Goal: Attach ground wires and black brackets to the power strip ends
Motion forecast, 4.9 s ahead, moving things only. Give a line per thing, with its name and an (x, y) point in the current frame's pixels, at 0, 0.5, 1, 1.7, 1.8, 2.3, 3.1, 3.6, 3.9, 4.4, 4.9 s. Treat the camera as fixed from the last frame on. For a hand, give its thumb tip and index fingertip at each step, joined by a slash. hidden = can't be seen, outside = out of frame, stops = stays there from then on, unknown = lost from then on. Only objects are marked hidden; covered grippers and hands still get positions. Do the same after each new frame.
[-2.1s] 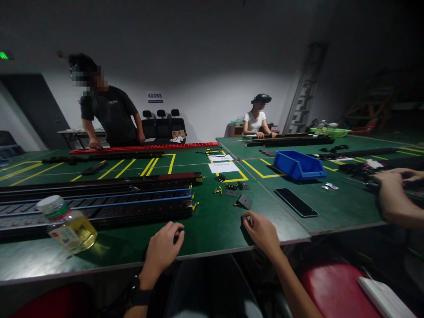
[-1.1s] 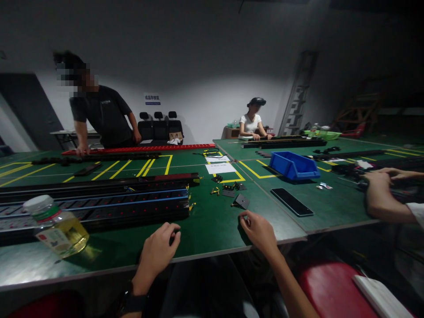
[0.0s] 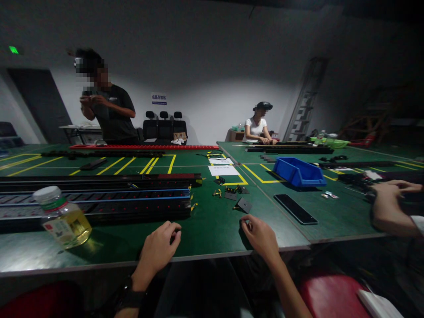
short yellow-green ground wire: (235, 208) (235, 208) (235, 208) (235, 208) (235, 208) (235, 208) (235, 208) (235, 208) (235, 208) (230, 211) (225, 215)
left hand: (176, 233)/(180, 232) (177, 233)/(180, 232) (176, 232)/(180, 232) (177, 232)/(180, 233) (177, 232)/(180, 233) (177, 232)/(180, 233) (177, 232)/(180, 233) (182, 230)/(183, 230) (222, 225)/(222, 224) (237, 209)/(235, 207) (222, 217)/(222, 219)

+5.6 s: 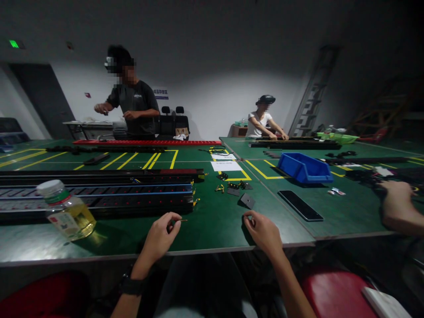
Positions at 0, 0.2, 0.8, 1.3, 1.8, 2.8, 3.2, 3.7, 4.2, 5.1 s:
left hand: (179, 220)/(181, 221) (179, 222)/(181, 223) (179, 222)/(182, 223) (180, 221)/(181, 222) (179, 222)/(181, 223) (180, 221)/(181, 224) (180, 221)/(181, 224) (180, 221)/(181, 225) (181, 221)/(181, 226) (180, 218)/(178, 230)

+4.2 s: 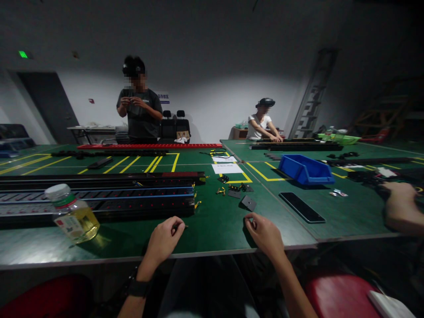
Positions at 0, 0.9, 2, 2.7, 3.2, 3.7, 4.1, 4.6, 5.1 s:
short yellow-green ground wire: (185, 225) (183, 229) (185, 231) (178, 225) (193, 202) (195, 195) (195, 197) stops
left hand: (183, 223)/(183, 229) (182, 221)/(180, 233) (183, 222)/(181, 234) (182, 221)/(181, 229) (189, 203)/(192, 204) (191, 194)/(194, 196) (192, 194)/(193, 198) (194, 197)/(193, 198) (194, 197)/(194, 198)
right hand: (247, 219)/(246, 221) (247, 219)/(246, 221) (247, 219)/(246, 221) (247, 219)/(245, 220) (241, 217)/(238, 216) (204, 205)/(198, 198) (205, 206)/(199, 203) stops

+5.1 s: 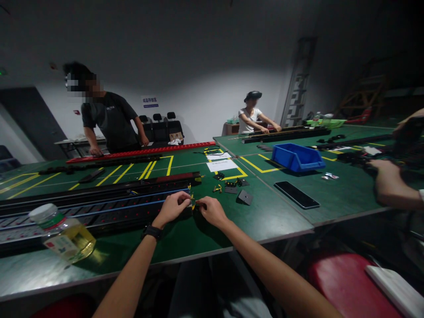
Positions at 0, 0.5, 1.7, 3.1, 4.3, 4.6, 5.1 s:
left hand: (190, 200)/(191, 200) (190, 198)/(190, 200) (189, 202)/(193, 202) (196, 208)/(193, 204) stops

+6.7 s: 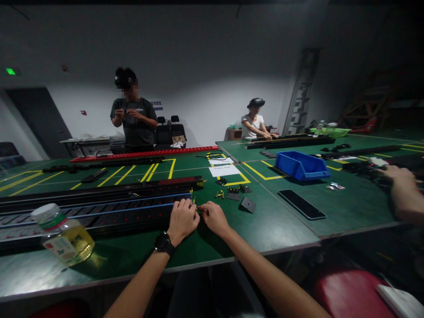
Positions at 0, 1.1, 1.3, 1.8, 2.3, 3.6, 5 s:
right hand: (206, 211)/(196, 210) (233, 219)/(229, 213) (233, 221)/(229, 217) stops

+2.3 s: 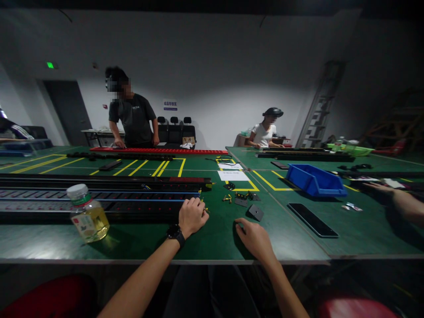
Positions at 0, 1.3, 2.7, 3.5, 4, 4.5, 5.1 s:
square black bracket: (256, 212) (256, 212) (256, 212) (254, 211) (248, 211) (243, 216) (244, 219)
right hand: (238, 225)/(235, 223) (238, 225)/(235, 223) (238, 225)/(235, 223) (245, 221)/(243, 212) (238, 222)/(238, 211) stops

